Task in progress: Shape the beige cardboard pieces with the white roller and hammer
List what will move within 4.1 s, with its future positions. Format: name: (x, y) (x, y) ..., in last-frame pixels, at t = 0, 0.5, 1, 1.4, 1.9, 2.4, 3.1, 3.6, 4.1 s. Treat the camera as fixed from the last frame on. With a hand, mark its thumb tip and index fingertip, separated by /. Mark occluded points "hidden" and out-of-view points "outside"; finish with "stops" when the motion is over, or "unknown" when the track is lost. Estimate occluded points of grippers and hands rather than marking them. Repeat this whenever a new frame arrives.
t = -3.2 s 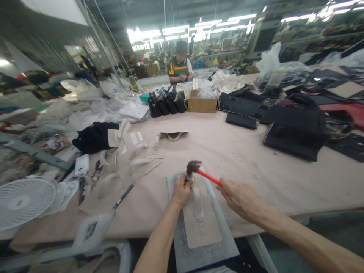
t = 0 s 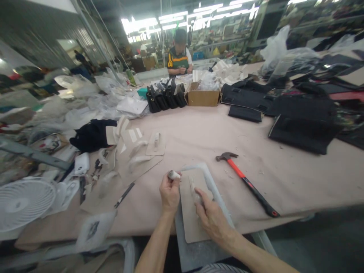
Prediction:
claw hammer with red and black handle: (243, 178) (243, 178) (241, 180) (219, 177) (220, 181) (242, 177) stops
white roller with metal end: (174, 175) (185, 172) (189, 170) (190, 174) (190, 174) (190, 174) (184, 169) (185, 154) (187, 168)
left hand: (179, 176)/(176, 173) (190, 173)/(189, 170) (192, 175)/(193, 172) (192, 176)/(195, 175) (192, 177)/(195, 175) (193, 178)/(194, 174) (187, 172)/(185, 167) (187, 157)/(185, 152) (192, 170)/(190, 168)

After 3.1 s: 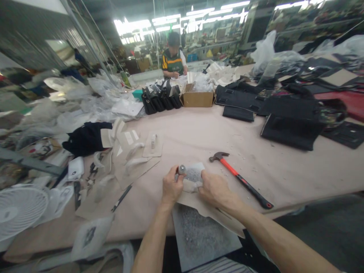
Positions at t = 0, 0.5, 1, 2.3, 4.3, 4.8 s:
claw hammer with red and black handle: (237, 175) (237, 175) (237, 175) (219, 175) hidden hidden
white roller with metal end: (181, 169) (183, 155) (184, 169) (188, 173) hidden hidden
beige cardboard piece with handle: (204, 203) (200, 207) (201, 213) (140, 162) stops
left hand: (184, 172)/(183, 168) (185, 157)/(182, 152) (189, 170)/(188, 168) (191, 176)/(193, 174) (98, 149)/(100, 148) (106, 128)/(106, 129)
right hand: (204, 186)/(203, 180) (199, 187)/(195, 187) (191, 190)/(194, 187) (224, 178)/(228, 182) (168, 165)/(168, 159) unknown

